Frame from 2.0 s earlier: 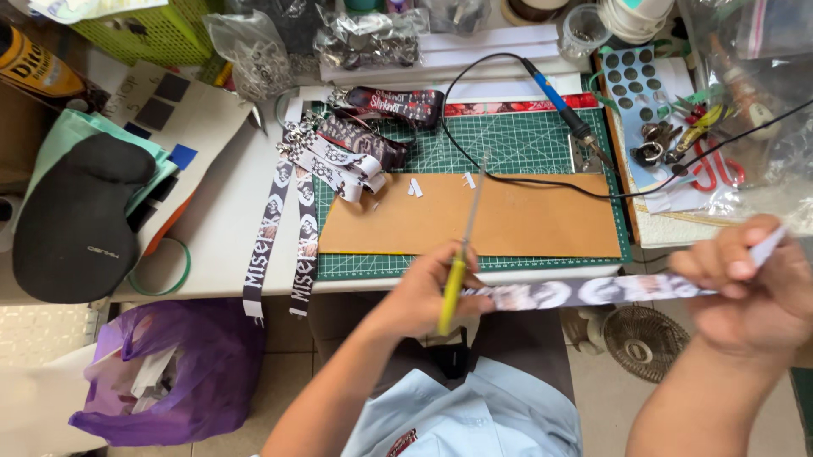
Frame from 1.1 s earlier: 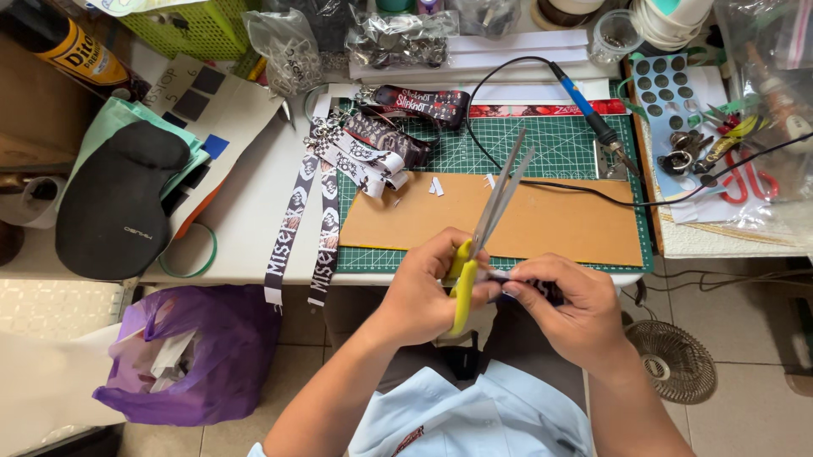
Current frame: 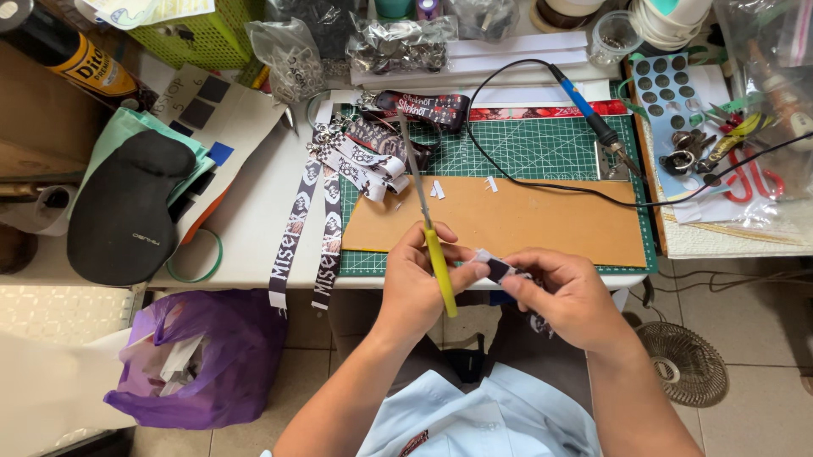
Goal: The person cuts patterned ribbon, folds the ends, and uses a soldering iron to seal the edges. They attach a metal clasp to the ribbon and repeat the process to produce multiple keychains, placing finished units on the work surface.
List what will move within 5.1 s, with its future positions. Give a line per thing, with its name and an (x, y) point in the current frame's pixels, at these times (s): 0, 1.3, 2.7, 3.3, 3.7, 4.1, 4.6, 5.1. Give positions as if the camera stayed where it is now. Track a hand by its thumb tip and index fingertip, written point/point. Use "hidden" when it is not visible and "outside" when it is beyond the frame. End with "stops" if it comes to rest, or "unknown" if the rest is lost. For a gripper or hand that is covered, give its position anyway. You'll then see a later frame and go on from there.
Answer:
yellow-handled scissors: (429, 231) (354, 215) (400, 270) (414, 269) (423, 260) (479, 300) (489, 300) (485, 289)
black-and-white patterned ribbon: (514, 277) (493, 252) (491, 276) (522, 290) (539, 307) (556, 298) (537, 299) (533, 296)
left hand: (479, 267)/(455, 239) (425, 234)/(392, 220) (469, 284)/(430, 265) (474, 274)/(436, 263) (477, 294)/(437, 263) (472, 335)/(462, 299) (482, 342)/(469, 301) (477, 333)/(466, 303)
right hand: (511, 284)/(501, 271) (559, 277)/(559, 243) (500, 274)/(493, 264) (504, 284)/(495, 271) (515, 262)/(511, 253) (548, 254)/(550, 244) (542, 261)/(539, 254) (521, 256)/(515, 243)

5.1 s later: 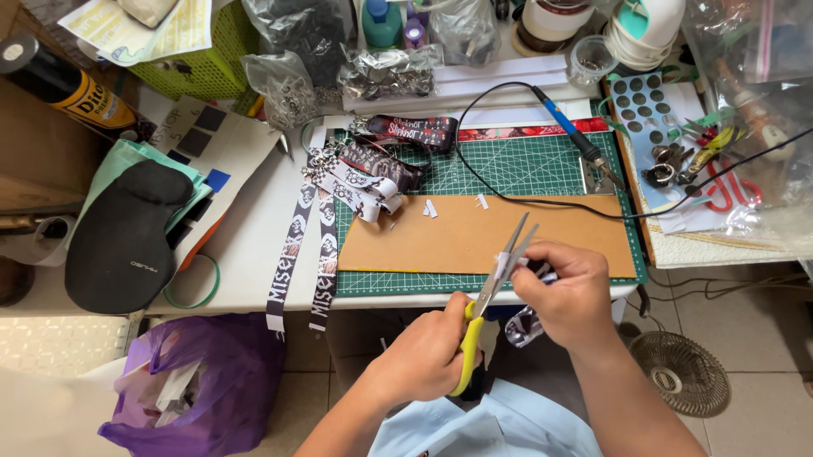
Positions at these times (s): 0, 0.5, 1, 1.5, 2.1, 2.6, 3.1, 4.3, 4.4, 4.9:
yellow-handled scissors: (481, 306) (332, 231) (268, 240) (327, 176) stops
black-and-white patterned ribbon: (528, 311) (538, 302) (557, 291) (605, 303) (634, 273) (605, 245) (618, 262) stops
blue and black soldering iron: (573, 132) (573, 132) (573, 132) (573, 132) (586, 130) (566, 150) (582, 172) stops
left hand: (475, 351)/(463, 321) (324, 279)/(307, 244) (247, 271)/(243, 246) (525, 173)/(532, 162) (572, 132)/(579, 114) (561, 156)/(570, 135) (577, 179)/(588, 157) (579, 184)/(588, 163) stops
right hand: (515, 272)/(508, 259) (510, 240)/(498, 237) (556, 246)/(547, 234) (626, 249)/(615, 249) (648, 207)/(641, 203) (618, 190)/(612, 188) (636, 203)/(631, 202) (638, 207)/(639, 209) (638, 207)/(640, 210) (644, 201)/(640, 208)

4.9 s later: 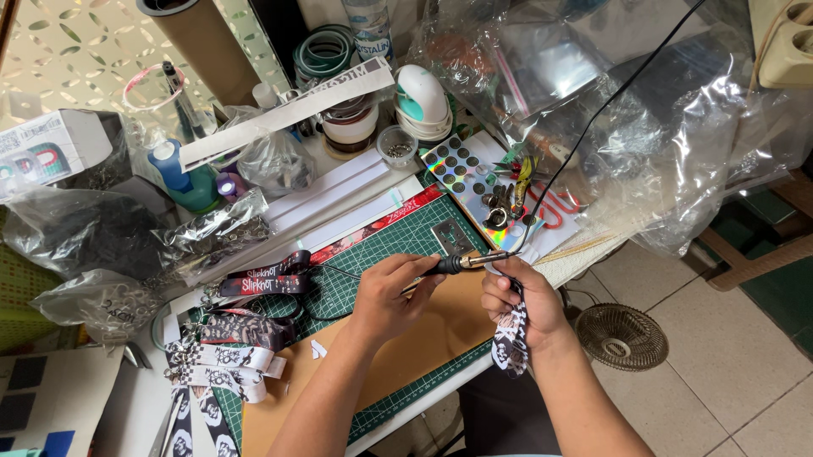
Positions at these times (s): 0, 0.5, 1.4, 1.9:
black-and-white patterned ribbon: (511, 330) (513, 332) (475, 334) (460, 345)
blue and black soldering iron: (443, 265) (445, 266) (413, 255) (409, 256)
left hand: (439, 277)/(437, 259) (443, 280)/(438, 262) (424, 273)/(419, 242) (416, 268)/(413, 247)
right hand: (503, 260)/(504, 267) (509, 259)/(507, 270) (455, 285)/(458, 281) (480, 278)/(474, 271)

